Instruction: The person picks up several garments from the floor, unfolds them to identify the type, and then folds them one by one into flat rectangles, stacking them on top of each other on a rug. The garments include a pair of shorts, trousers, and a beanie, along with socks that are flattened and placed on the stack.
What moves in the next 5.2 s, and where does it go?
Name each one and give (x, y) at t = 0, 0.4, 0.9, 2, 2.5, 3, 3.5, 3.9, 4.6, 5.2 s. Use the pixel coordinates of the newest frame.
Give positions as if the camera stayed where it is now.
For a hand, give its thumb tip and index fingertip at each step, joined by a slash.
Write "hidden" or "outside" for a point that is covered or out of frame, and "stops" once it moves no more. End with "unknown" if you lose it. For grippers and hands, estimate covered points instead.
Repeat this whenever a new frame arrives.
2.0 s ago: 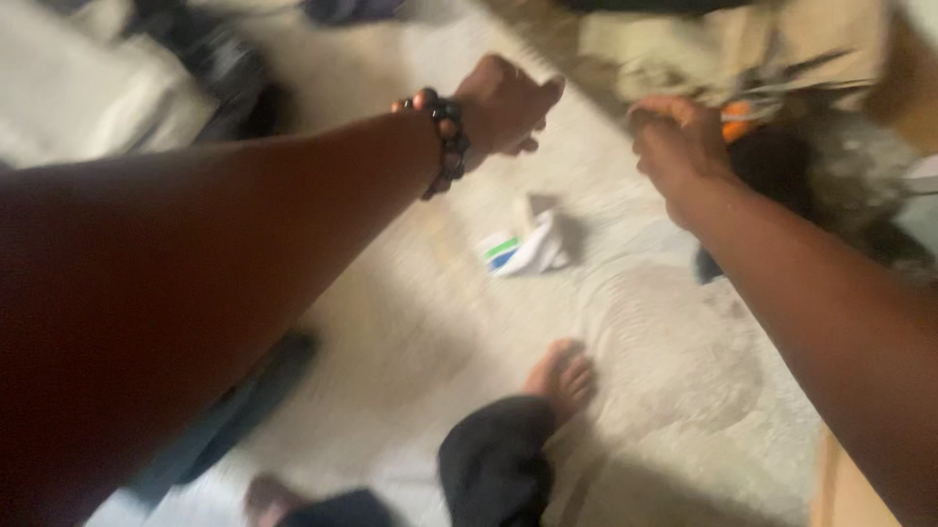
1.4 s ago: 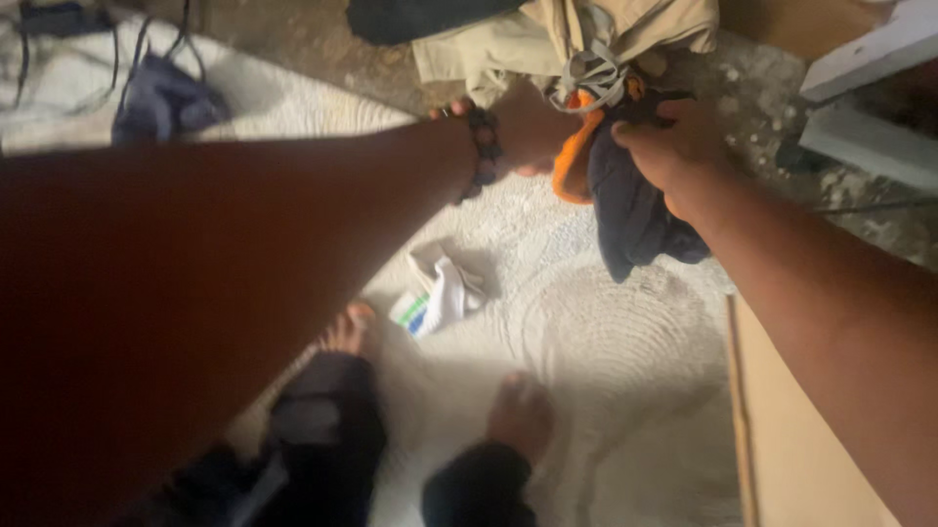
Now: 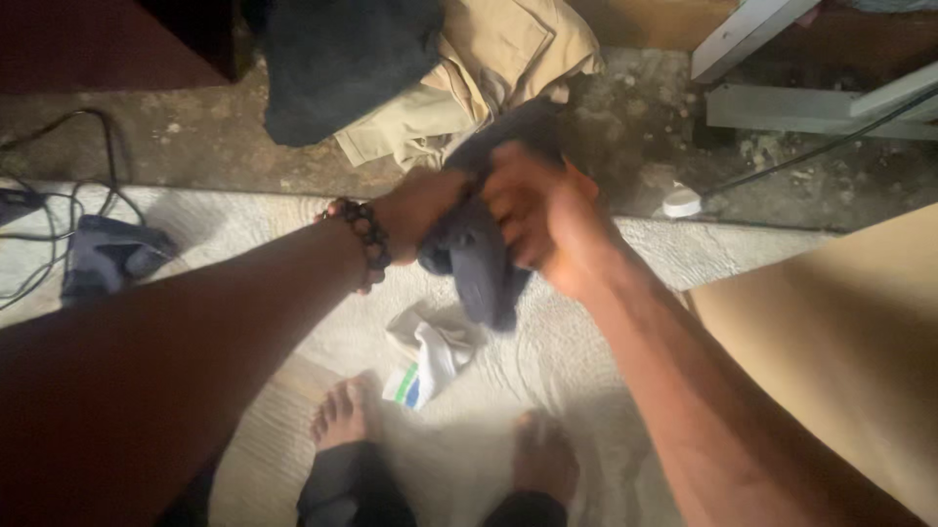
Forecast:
dark grey shorts: (487, 220) (421, 140) hidden hidden hidden hidden hidden hidden hidden hidden
left hand: (467, 208)/(466, 208) outside unknown
right hand: (498, 172)/(500, 209) outside unknown

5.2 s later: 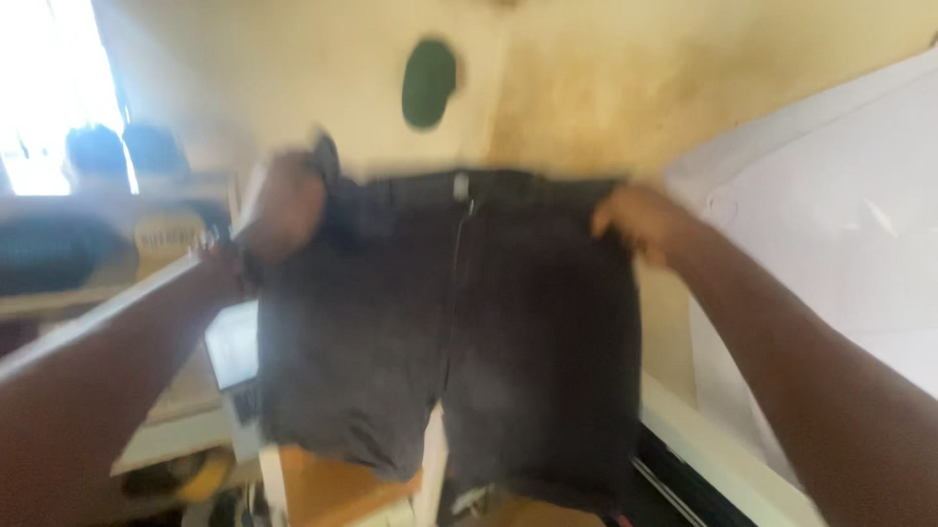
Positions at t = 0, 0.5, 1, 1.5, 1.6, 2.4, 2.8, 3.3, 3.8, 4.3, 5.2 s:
dark grey shorts: (451, 322) (448, 265) (425, 315) (341, 280) (346, 264) (409, 299) (403, 345) (369, 327) (350, 373) (366, 267) (376, 312)
left hand: (305, 185)/(304, 188) (282, 96)/(306, 95) (407, 104)/(429, 95) (342, 112)/(308, 90) (346, 117)/(301, 87) (385, 109)/(408, 113) (406, 187)/(410, 175) (252, 180)/(243, 216) (360, 191)/(365, 194) (318, 103)/(323, 87) (275, 137)/(268, 156)
right hand: (601, 203)/(600, 206) (616, 153)/(619, 143) (423, 103)/(409, 97) (429, 178)/(431, 161) (431, 162)/(433, 144) (464, 163)/(442, 153) (442, 194)/(417, 173) (499, 199)/(479, 199) (386, 184)/(388, 197) (407, 143)/(495, 96) (431, 231)/(462, 171)

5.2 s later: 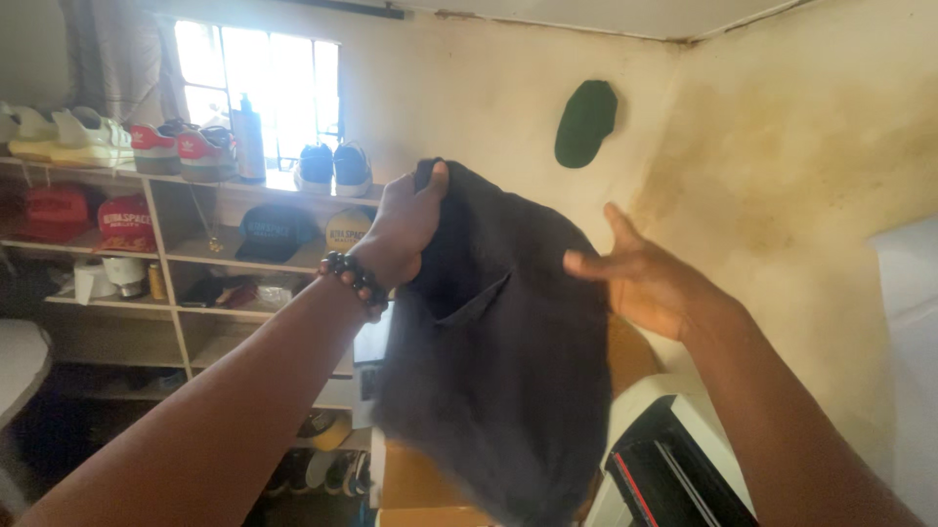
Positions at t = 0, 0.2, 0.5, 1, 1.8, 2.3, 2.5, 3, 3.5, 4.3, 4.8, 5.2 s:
dark grey shorts: (501, 337) (528, 330) (533, 352) (513, 286) (511, 300) (323, 292) (180, 351) outside outside outside outside outside
left hand: (446, 174)/(434, 189) (454, 178)/(443, 195) (483, 299)/(435, 234) (484, 185)/(479, 173) (454, 246)/(458, 259) (260, 278)/(247, 255) (52, 348)/outside outside outside outside outside outside
right hand: (569, 269)/(601, 217) (571, 288)/(571, 232) (564, 274)/(573, 235) (575, 258)/(580, 237) (566, 279)/(556, 281) (391, 270)/(380, 247) (261, 312)/(253, 278) outside outside outside outside outside

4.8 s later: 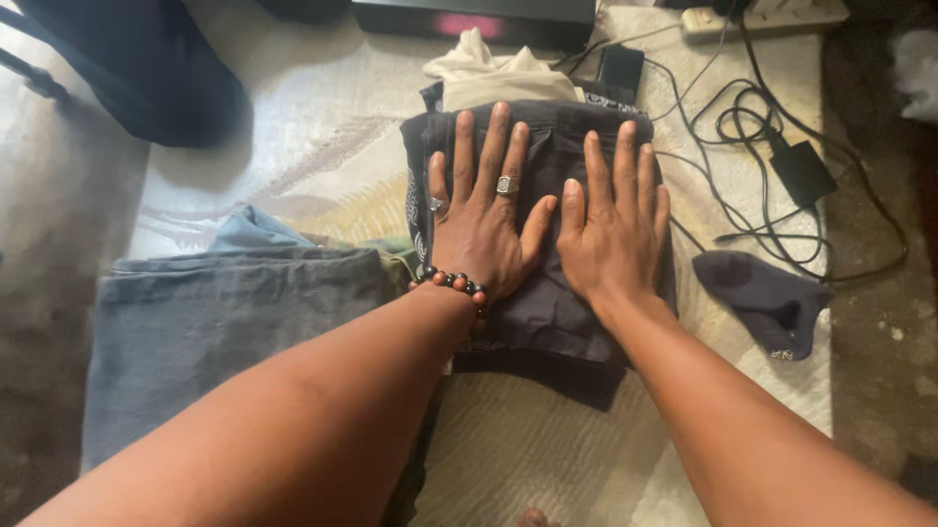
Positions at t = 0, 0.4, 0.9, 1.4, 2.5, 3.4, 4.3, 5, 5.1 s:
left hand: (547, 204)/(516, 126) (552, 203)/(517, 123) (537, 195)/(518, 135) (558, 281)/(559, 201) outside outside unknown
right hand: (568, 191)/(591, 138) (573, 193)/(596, 144) (561, 196)/(586, 137) (584, 348)/(605, 282) outside outside unknown

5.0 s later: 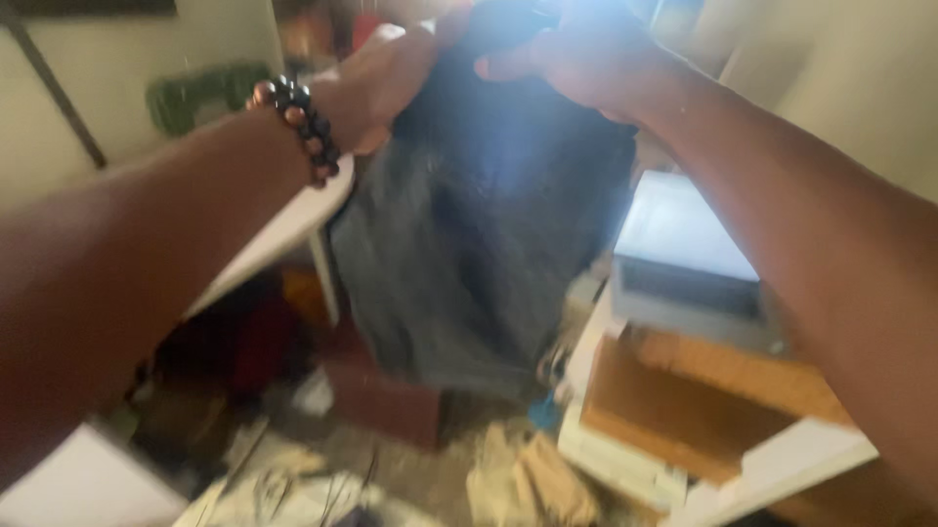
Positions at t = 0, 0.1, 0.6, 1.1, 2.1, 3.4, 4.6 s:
black jeans with camouflage patches: (476, 212) (514, 213) (619, 258) (673, 283) (704, 328) (698, 328) (673, 402)
left hand: (463, 18)/(453, 58) outside/(467, 13) outside outside/(790, 12) outside (692, 50)/(651, 83) outside
right hand: (481, 76)/(502, 47) (510, 41)/(537, 14) outside outside outside outside outside/(919, 176)

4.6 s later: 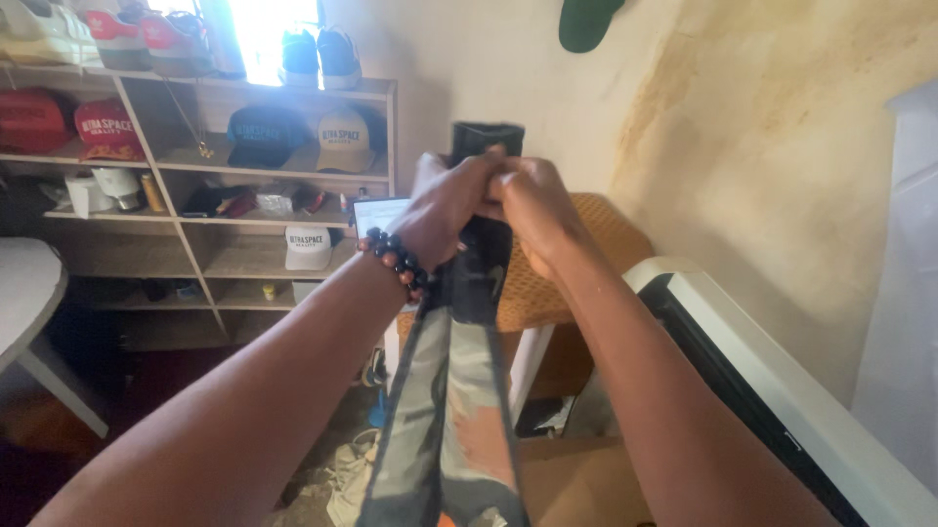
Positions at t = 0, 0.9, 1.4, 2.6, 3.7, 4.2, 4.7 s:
black jeans with camouflage patches: (462, 337) (497, 305) (464, 354) (483, 272) (482, 326) (501, 290) (486, 249)
left hand: (497, 153)/(490, 181) (454, 195)/(456, 206) (431, 190)/(426, 214) (450, 154)/(444, 147) (421, 191)/(424, 192) (444, 250)/(418, 202) (423, 105)/(430, 131)
right hand: (498, 178)/(473, 176) (559, 117)/(544, 135) (535, 238)/(533, 232) (581, 242)/(590, 198) (548, 237)/(556, 202) (544, 215)/(547, 182) (513, 254)/(531, 212)

